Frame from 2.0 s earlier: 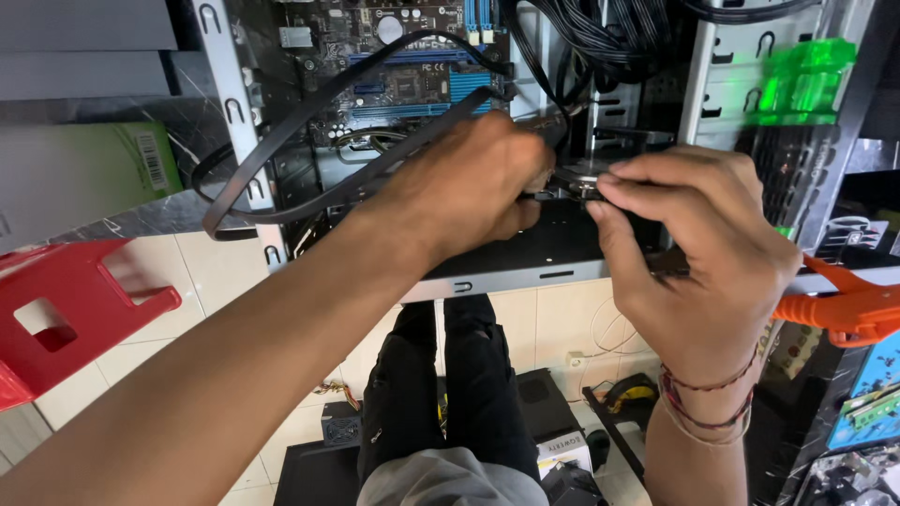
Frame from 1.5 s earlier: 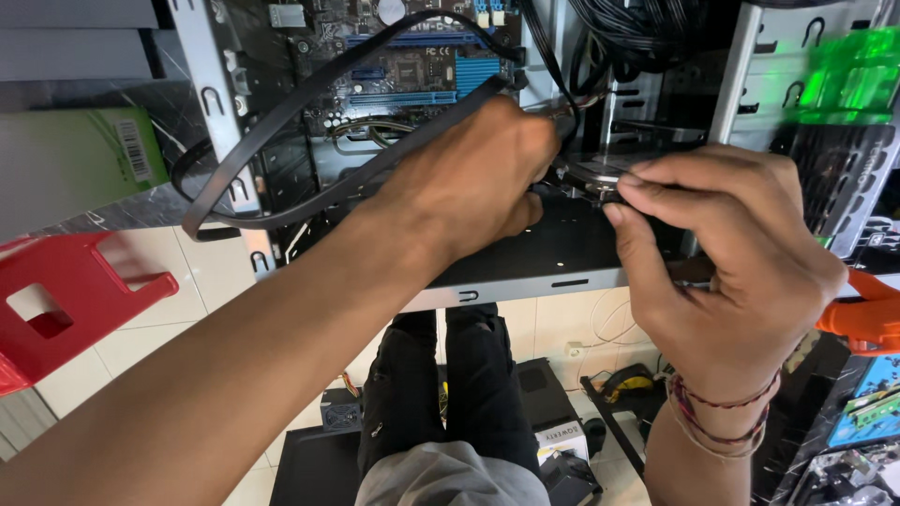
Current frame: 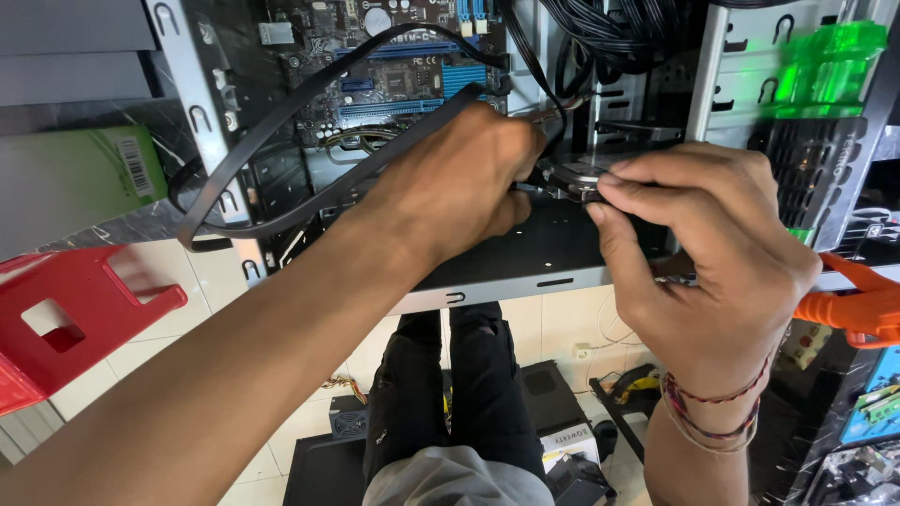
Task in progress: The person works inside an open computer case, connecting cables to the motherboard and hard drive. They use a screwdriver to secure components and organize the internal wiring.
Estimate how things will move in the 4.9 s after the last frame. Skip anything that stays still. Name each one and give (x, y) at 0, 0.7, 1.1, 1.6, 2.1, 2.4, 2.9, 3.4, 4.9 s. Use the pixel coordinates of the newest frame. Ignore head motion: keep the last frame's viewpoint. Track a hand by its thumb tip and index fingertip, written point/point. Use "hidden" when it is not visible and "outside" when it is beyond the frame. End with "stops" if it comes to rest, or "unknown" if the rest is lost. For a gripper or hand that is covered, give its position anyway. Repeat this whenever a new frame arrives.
flat black SATA data cable: (186, 235) (185, 236) (180, 240) (177, 239) (182, 241) (183, 241) (187, 235) (204, 241) (202, 254)
left hand: (513, 212)/(491, 195) (523, 219)/(509, 187) (522, 211)/(510, 177) (517, 211)/(506, 188) (496, 199)/(490, 210) (508, 214)/(510, 197) (500, 205)/(518, 156) (506, 244)/(559, 160) (502, 101)/(476, 151)
right hand: (597, 185)/(607, 189) (597, 187)/(607, 191) (597, 189)/(607, 193) (599, 185)/(608, 193) (595, 186)/(607, 191) (594, 188)/(604, 192) (599, 183)/(614, 188) (598, 189)/(613, 191) (578, 194)/(575, 187)

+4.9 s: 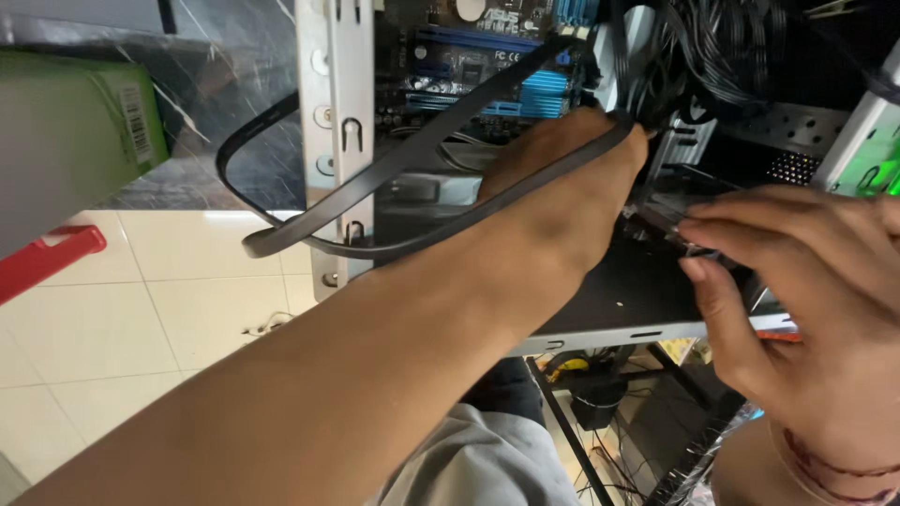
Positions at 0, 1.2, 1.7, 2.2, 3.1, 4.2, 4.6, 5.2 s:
left hand: (627, 128)/(596, 180) (587, 210)/(609, 221) (633, 158)/(630, 192) (630, 144)/(615, 181) (555, 213)/(585, 249) (599, 218)/(600, 256) (603, 218)/(594, 252) (547, 214)/(584, 205)
right hand: (695, 243)/(686, 234) (681, 228)/(676, 226) (683, 229)/(681, 228) (686, 228)/(682, 234) (673, 233)/(670, 229) (679, 238)/(674, 237) (680, 236)/(677, 237) (698, 227)/(683, 227)

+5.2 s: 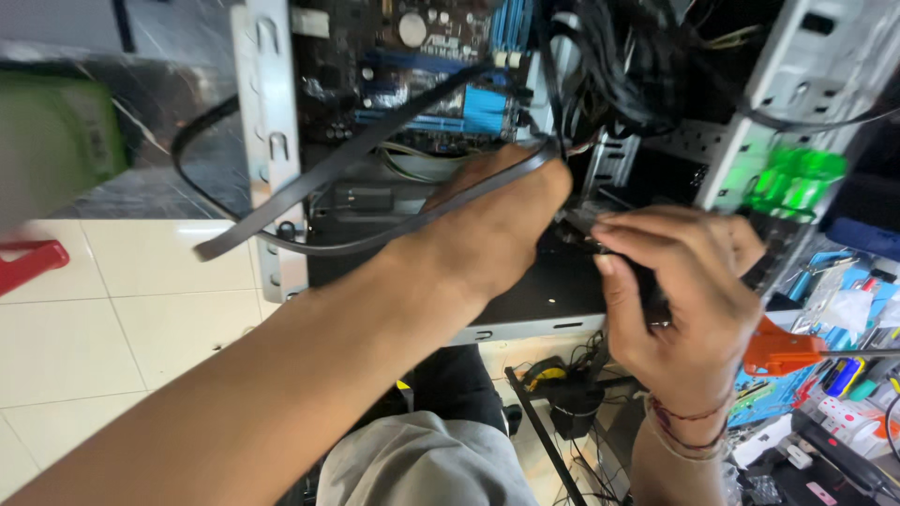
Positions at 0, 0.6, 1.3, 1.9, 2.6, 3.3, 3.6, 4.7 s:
black SATA power cable: (560, 141) (580, 192) (527, 207) (499, 215) (503, 239) (509, 241) (510, 243) (478, 245)
left hand: (487, 231)/(520, 223) (468, 298)/(565, 237) (575, 115)/(607, 138) (579, 187)/(583, 197) (612, 212)/(566, 193) (679, 255)/(585, 229) (684, 256)/(598, 219) (665, 265)/(606, 201)
right hand: (604, 243)/(594, 243) (611, 256)/(599, 242) (499, 241)/(492, 217) (498, 220)/(476, 223) (494, 248)/(494, 260) (493, 231)/(484, 254) (469, 255)/(488, 257) (480, 260)/(488, 262)

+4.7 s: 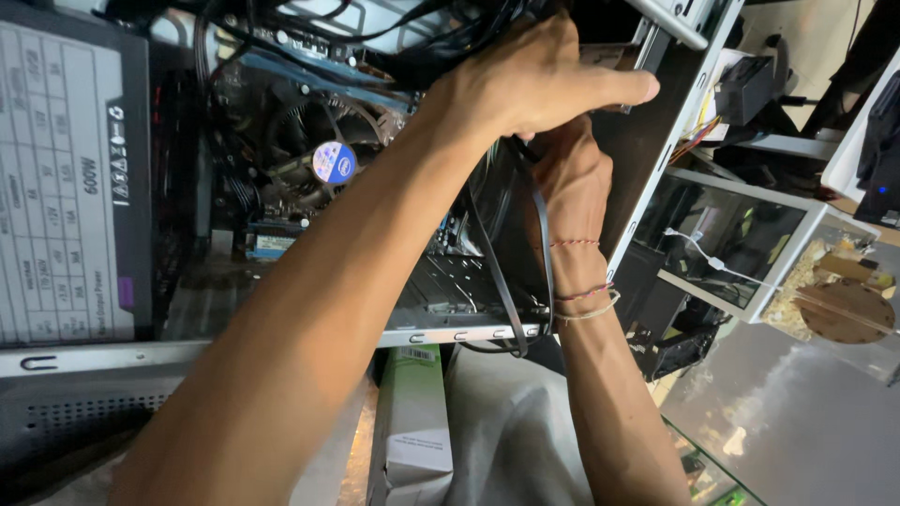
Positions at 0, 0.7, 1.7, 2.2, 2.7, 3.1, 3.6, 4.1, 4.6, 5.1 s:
black SATA power cable: (539, 142) (538, 143) (543, 148) (538, 146) (551, 136) (547, 137) (546, 138) (542, 143) (555, 126) (556, 124)
left hand: (657, 84)/(573, 104) (659, 74)/(587, 44) (661, 78)/(591, 61) (665, 78)/(590, 59) (665, 78)/(595, 62) (663, 80)/(591, 93) (665, 79)/(589, 79) (665, 79)/(596, 77) (670, 78)/(573, 52) (664, 75)/(566, 36)
right hand: (552, 146)/(557, 137) (540, 122)/(536, 131) (555, 120)/(561, 136) (555, 121)/(537, 129) (565, 124)/(551, 123) (562, 122)/(544, 129) (563, 115)/(540, 123) (551, 121)/(548, 132) (563, 116)/(549, 131) (557, 133)/(550, 122)

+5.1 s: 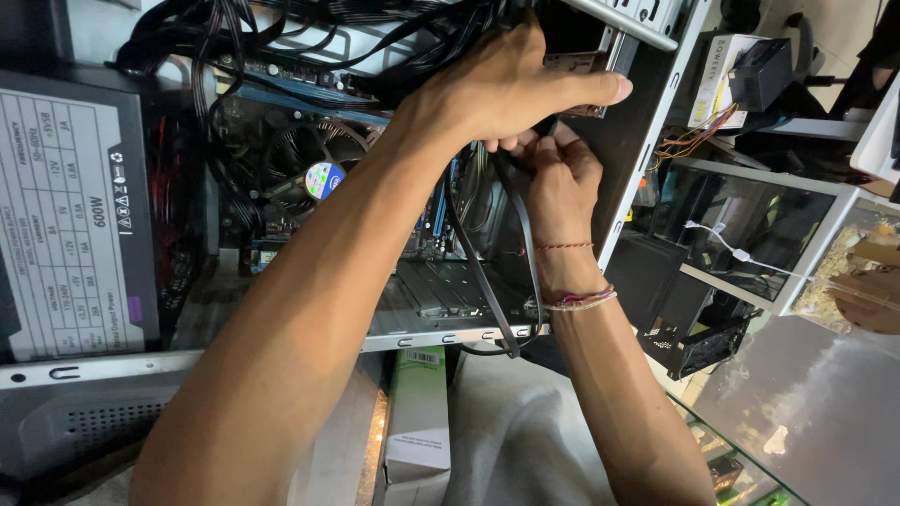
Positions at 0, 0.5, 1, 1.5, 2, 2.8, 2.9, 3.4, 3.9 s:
black SATA power cable: (543, 129) (538, 129) (542, 128) (541, 126) (538, 121) (545, 136) (559, 141) (573, 86) outside
left hand: (625, 84)/(540, 47) (629, 88)/(546, 70) (627, 86)/(567, 60) (628, 82)/(562, 43) (632, 83)/(564, 101) (503, 94)/(469, 143) (507, 84)/(446, 146) outside outside
right hand: (544, 139)/(537, 128) (540, 137)/(532, 118) (544, 139)/(545, 126) (546, 138)/(549, 124) (547, 128)/(547, 121) (536, 182)/(566, 136) (551, 186)/(584, 134) (569, 125)/(580, 76) outside

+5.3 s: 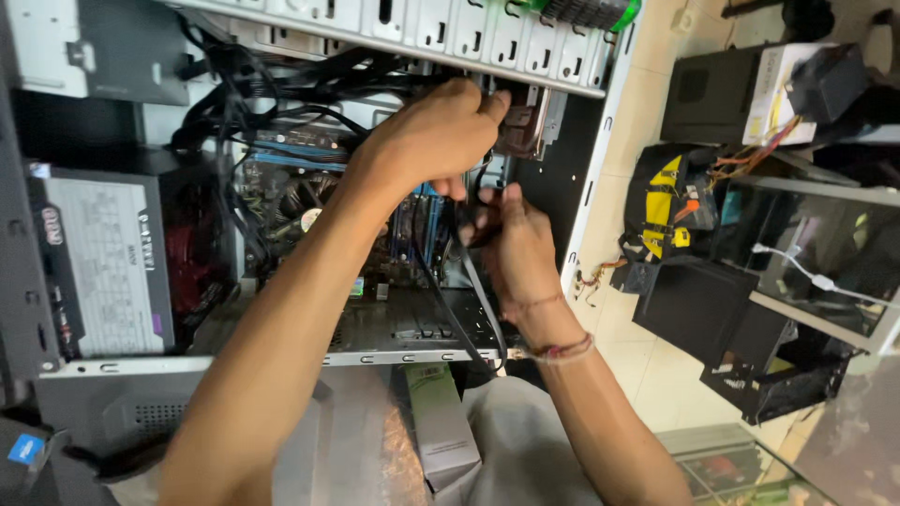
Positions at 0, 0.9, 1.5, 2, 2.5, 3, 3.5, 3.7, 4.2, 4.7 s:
black SATA power cable: (485, 190) (513, 169) (514, 172) (515, 171) (510, 173) (517, 169) (520, 187) (526, 190) (509, 187) (502, 180)
left hand: (507, 97)/(476, 115) (528, 133)/(490, 166) (525, 135)/(495, 167) (523, 141)/(490, 172) (520, 144)/(488, 173) (520, 138)/(491, 161) (514, 148)/(501, 159) (515, 144)/(513, 144) (509, 150)/(493, 153) (494, 179)/(502, 162)
right hand: (516, 184)/(481, 198) (531, 162)/(497, 162) (532, 164)/(498, 162) (532, 162)/(498, 162) (529, 163)/(493, 167) (534, 162)/(499, 163) (535, 175)/(510, 172) (540, 183)/(516, 173) (511, 184)/(495, 197) (513, 162)/(485, 175)

